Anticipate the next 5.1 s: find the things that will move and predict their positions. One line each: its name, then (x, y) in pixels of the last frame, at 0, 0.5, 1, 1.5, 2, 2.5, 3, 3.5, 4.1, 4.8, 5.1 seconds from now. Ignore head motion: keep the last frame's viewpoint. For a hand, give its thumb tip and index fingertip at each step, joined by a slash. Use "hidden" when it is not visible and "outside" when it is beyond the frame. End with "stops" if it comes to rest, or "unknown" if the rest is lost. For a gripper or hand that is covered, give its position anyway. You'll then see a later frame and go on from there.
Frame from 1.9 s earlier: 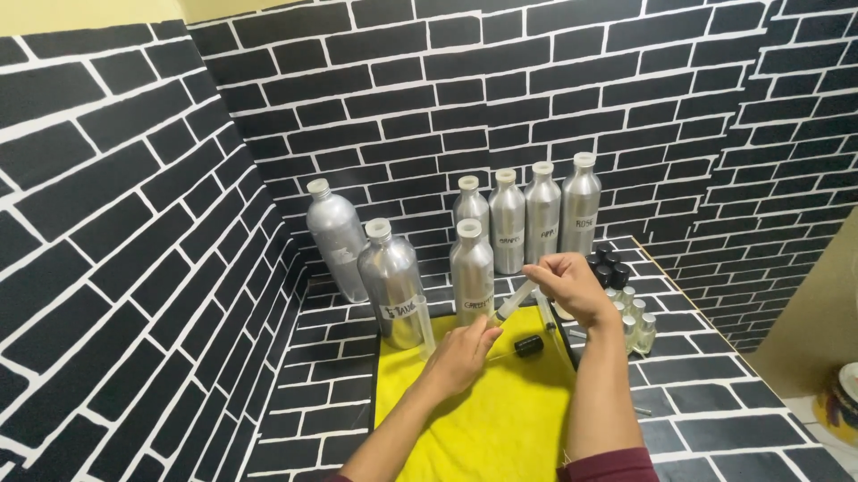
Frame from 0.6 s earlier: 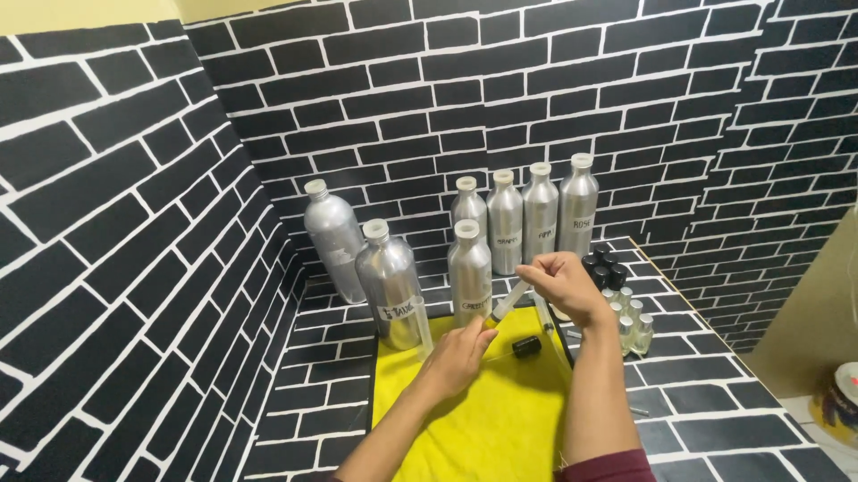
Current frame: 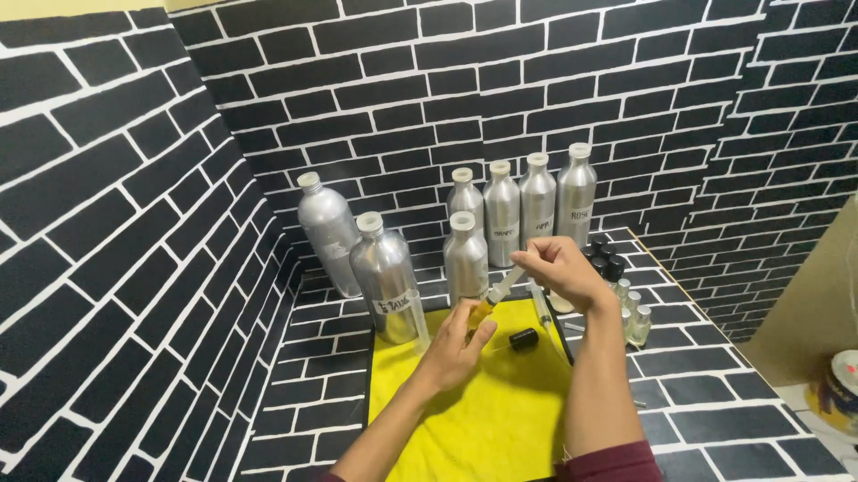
clear plastic syringe: (500, 291) (506, 285) (514, 279) (519, 278) (531, 289) (534, 299) (529, 294) (534, 304) (532, 305) (530, 296) (523, 282)
left hand: (493, 323)/(489, 319) (476, 347)/(465, 318) (486, 342)/(479, 317) (481, 348)/(476, 313) (482, 347)/(477, 323) stops
right hand: (510, 260)/(530, 274) (514, 257)/(537, 272) (522, 254)/(541, 254) (530, 255)/(532, 262) (541, 287)/(531, 263) (535, 302)/(528, 289) (557, 255)/(528, 281) (542, 304)/(527, 294) (533, 310)/(533, 301) (536, 302)/(534, 291) (524, 288)/(525, 275)

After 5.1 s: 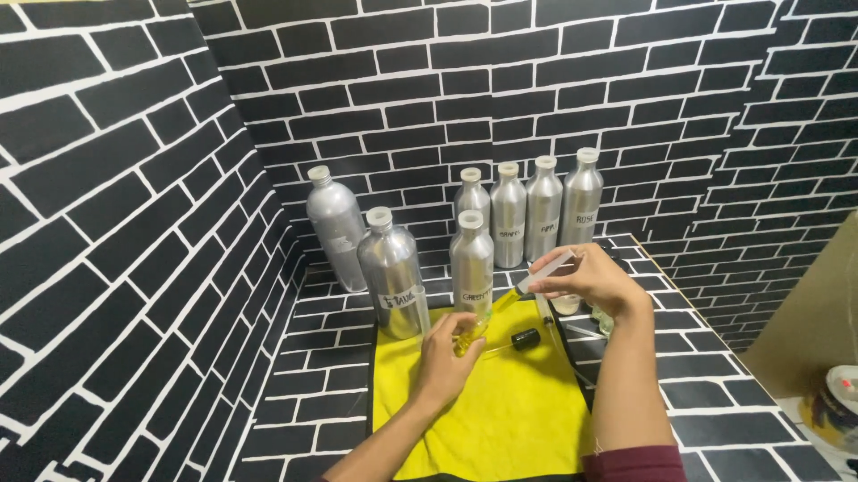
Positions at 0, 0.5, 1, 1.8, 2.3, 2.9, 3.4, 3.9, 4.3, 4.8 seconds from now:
clear plastic syringe: (528, 283) (526, 259) (544, 259) (535, 259) (532, 264) (543, 271) (530, 259) (534, 260) (536, 267) (527, 265)
right hand: (529, 289)/(530, 276) (535, 258)/(534, 245) (594, 216)/(554, 263) (568, 218)/(546, 236) (583, 224)/(536, 261) (584, 228)/(553, 266) (546, 224)/(540, 231) (560, 227)/(562, 218) (566, 231)/(557, 234) (551, 231)/(553, 216)

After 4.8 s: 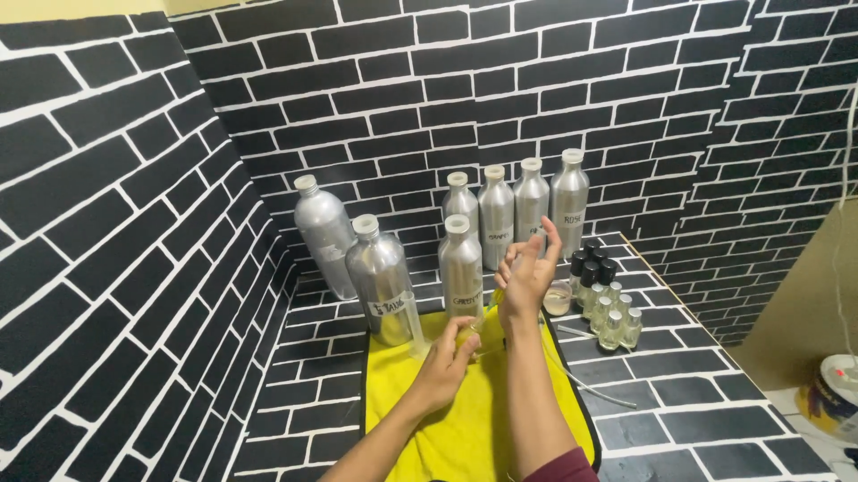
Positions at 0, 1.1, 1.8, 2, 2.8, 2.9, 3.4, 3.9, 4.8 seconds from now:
right hand: (538, 234)/(541, 218) (558, 231)/(526, 229) (564, 235)/(538, 270) (563, 232)/(536, 270) (556, 237)/(536, 270) (556, 238)/(537, 270) (553, 241)/(536, 271) (550, 244)/(537, 269) (547, 247)/(536, 273)

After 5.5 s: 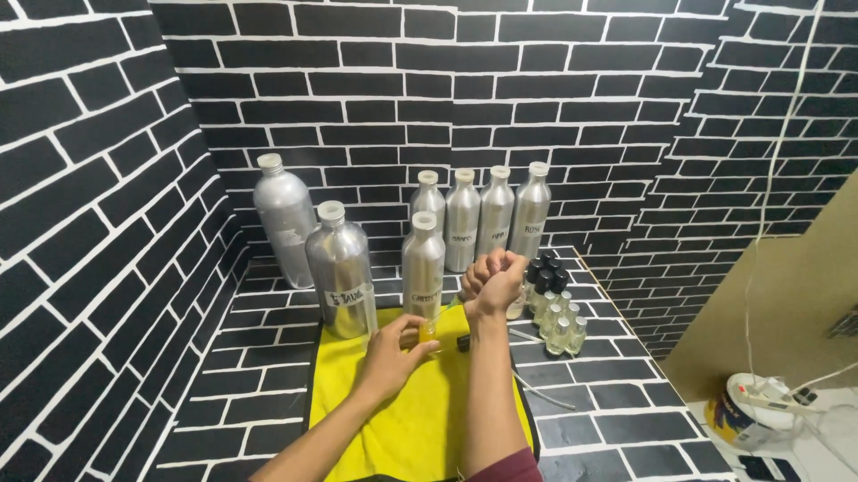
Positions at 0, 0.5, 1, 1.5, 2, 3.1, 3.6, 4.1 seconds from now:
clear plastic syringe: (487, 278) (487, 277) (486, 276) (483, 274) (480, 275) (467, 284) (473, 276) (474, 279)
right hand: (509, 253)/(496, 274) (506, 255)/(497, 272) (505, 251)/(495, 266) (509, 246)/(491, 251) (505, 252)/(482, 254) (486, 259)/(466, 258) (489, 258)/(479, 239) (493, 261)/(491, 237)

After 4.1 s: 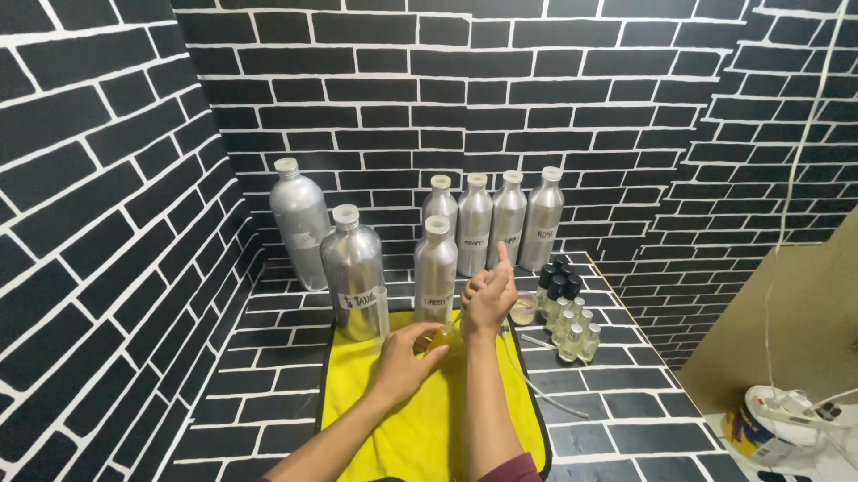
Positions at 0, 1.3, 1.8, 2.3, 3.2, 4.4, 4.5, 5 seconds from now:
clear plastic syringe: (487, 284) (483, 288) (493, 288) (504, 289) stops
right hand: (506, 265)/(503, 242) (506, 265)/(489, 253) (528, 265)/(494, 282) (535, 264)/(509, 279) (536, 266)/(518, 278) (538, 262)/(518, 275) (540, 263)/(520, 273) (534, 262)/(521, 259)

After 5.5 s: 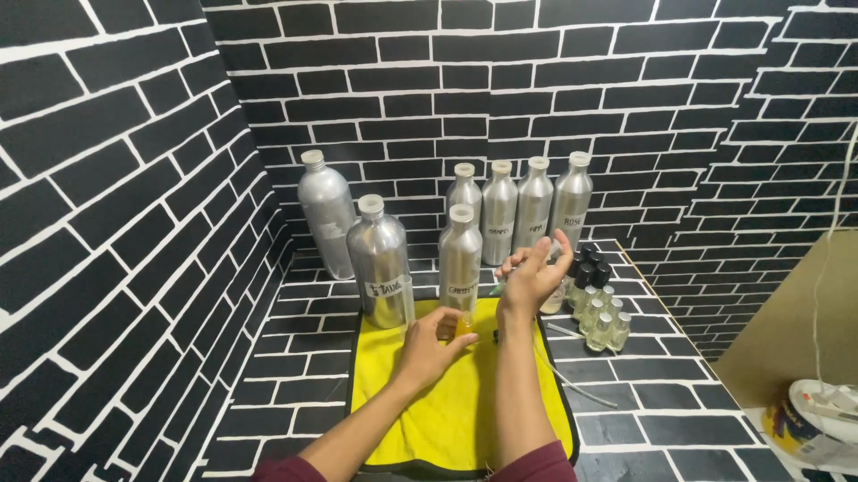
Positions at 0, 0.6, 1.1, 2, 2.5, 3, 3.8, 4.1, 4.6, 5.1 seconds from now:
right hand: (550, 239)/(555, 233) (544, 241)/(540, 239) (547, 246)/(544, 239) (549, 244)/(550, 228) (548, 243)/(538, 242) (551, 244)/(539, 226) (554, 242)/(527, 259) (547, 245)/(531, 242) (556, 241)/(550, 230) (546, 241)/(549, 230)

